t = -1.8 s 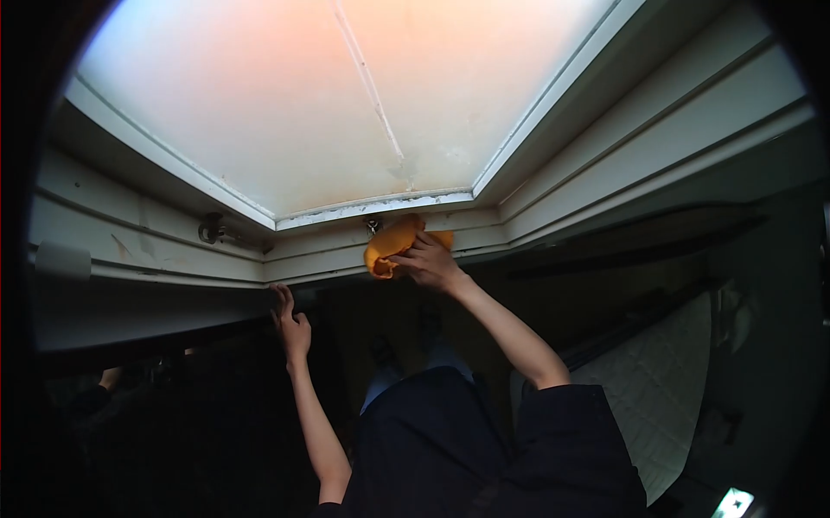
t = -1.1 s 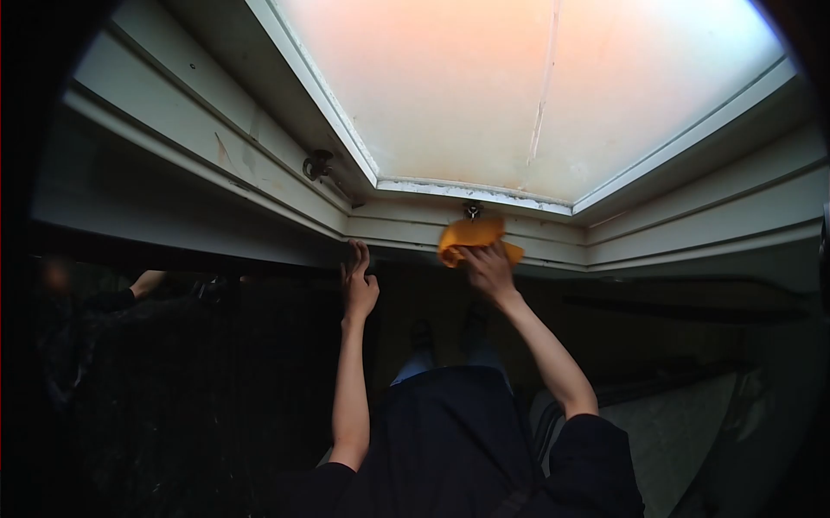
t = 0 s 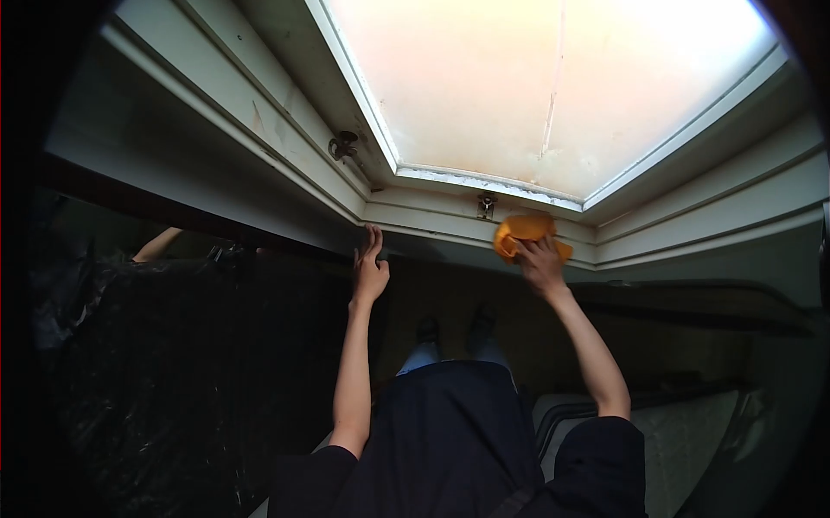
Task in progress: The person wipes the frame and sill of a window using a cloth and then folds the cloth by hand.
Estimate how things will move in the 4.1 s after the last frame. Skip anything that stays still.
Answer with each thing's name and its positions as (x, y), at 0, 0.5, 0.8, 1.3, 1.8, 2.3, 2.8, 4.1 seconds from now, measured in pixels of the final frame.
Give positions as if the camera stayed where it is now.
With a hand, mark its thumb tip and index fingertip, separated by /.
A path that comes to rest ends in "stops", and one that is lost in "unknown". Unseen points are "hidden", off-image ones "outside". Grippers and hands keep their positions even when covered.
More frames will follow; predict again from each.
orange cleaning cloth: (527, 238) (534, 251) (423, 233) (379, 229) (473, 247) (557, 262) (411, 230) (550, 265)
left hand: (380, 260)/(378, 225) (384, 270)/(377, 240) (389, 313)/(388, 297) (380, 348)/(379, 334) (396, 334)/(398, 320) (424, 328)/(427, 316) (406, 342)/(408, 329) (412, 340)/(415, 329)
right hand: (521, 256)/(516, 240) (537, 266)/(526, 255) (438, 252)/(426, 247) (396, 245)/(375, 238) (485, 265)/(480, 261) (563, 282)/(558, 276) (423, 248)/(414, 244) (561, 282)/(558, 279)

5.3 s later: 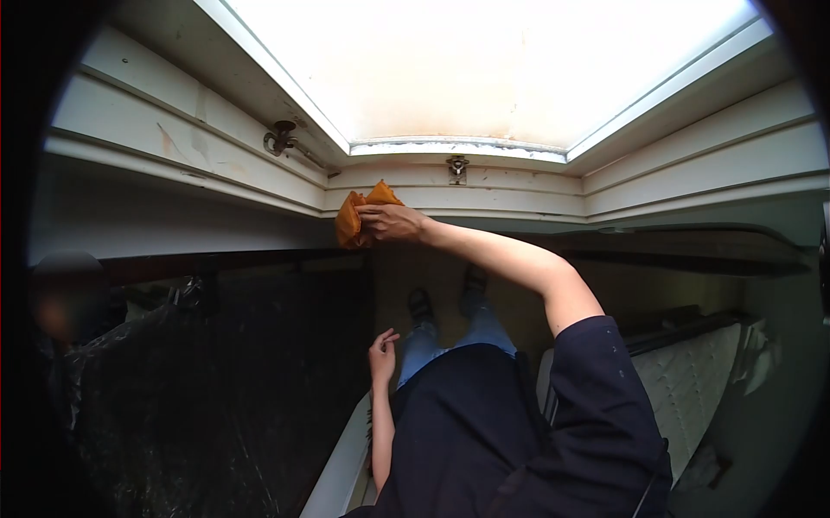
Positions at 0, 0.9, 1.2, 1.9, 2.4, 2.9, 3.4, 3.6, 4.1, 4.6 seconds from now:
orange cleaning cloth: (362, 212) (470, 220) (370, 218) (449, 209) (576, 249) hidden hidden hidden hidden hidden
left hand: (388, 339)/(392, 330) (404, 332)/(408, 325) (400, 333)/(404, 324) (391, 334)/(395, 325) (407, 332)/(412, 323) (568, 390)/(576, 352) (539, 394)/(537, 390) (547, 415)/(551, 405) (583, 453)/(582, 445) (635, 459)/(629, 457)
right hand: (381, 230)/(372, 225) (481, 230)/(460, 233) (388, 238)/(387, 233) (465, 227)/(451, 220) (576, 264)/(565, 254) (606, 395)/(599, 377) (574, 445)/(584, 412) (558, 439)/(590, 411) (571, 469)/(600, 447) (618, 475)/(620, 468)

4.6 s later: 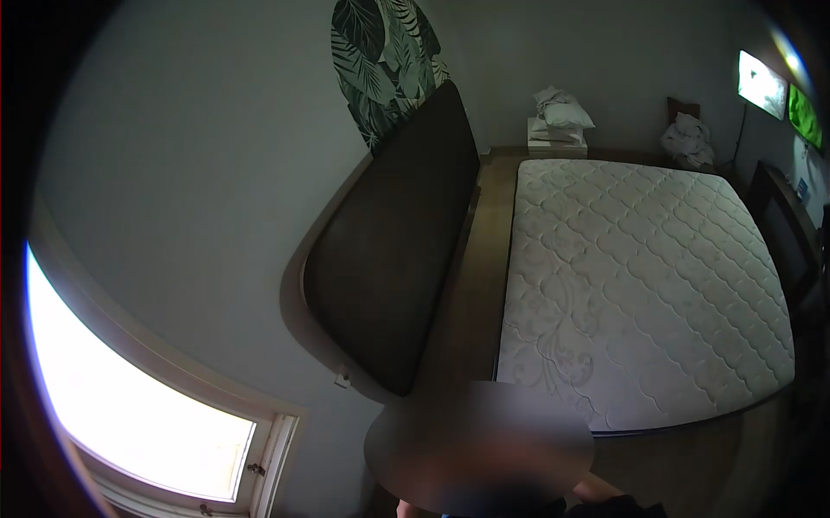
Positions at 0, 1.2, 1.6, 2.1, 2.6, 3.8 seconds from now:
orange cleaning cloth: hidden (384, 367) (369, 330) (326, 339) (316, 354) (458, 373)
left hand: (438, 460)/(443, 461) (334, 379)/(340, 375) (311, 330)/(317, 327) (312, 336)/(318, 331) (289, 344)/(297, 342) (409, 364)/(406, 376)
right hand: (487, 463)/(490, 455) (410, 346)/(424, 354) (409, 317)/(424, 324) (343, 334)/(343, 317) (327, 370)/(330, 361) (435, 390)/(436, 391)

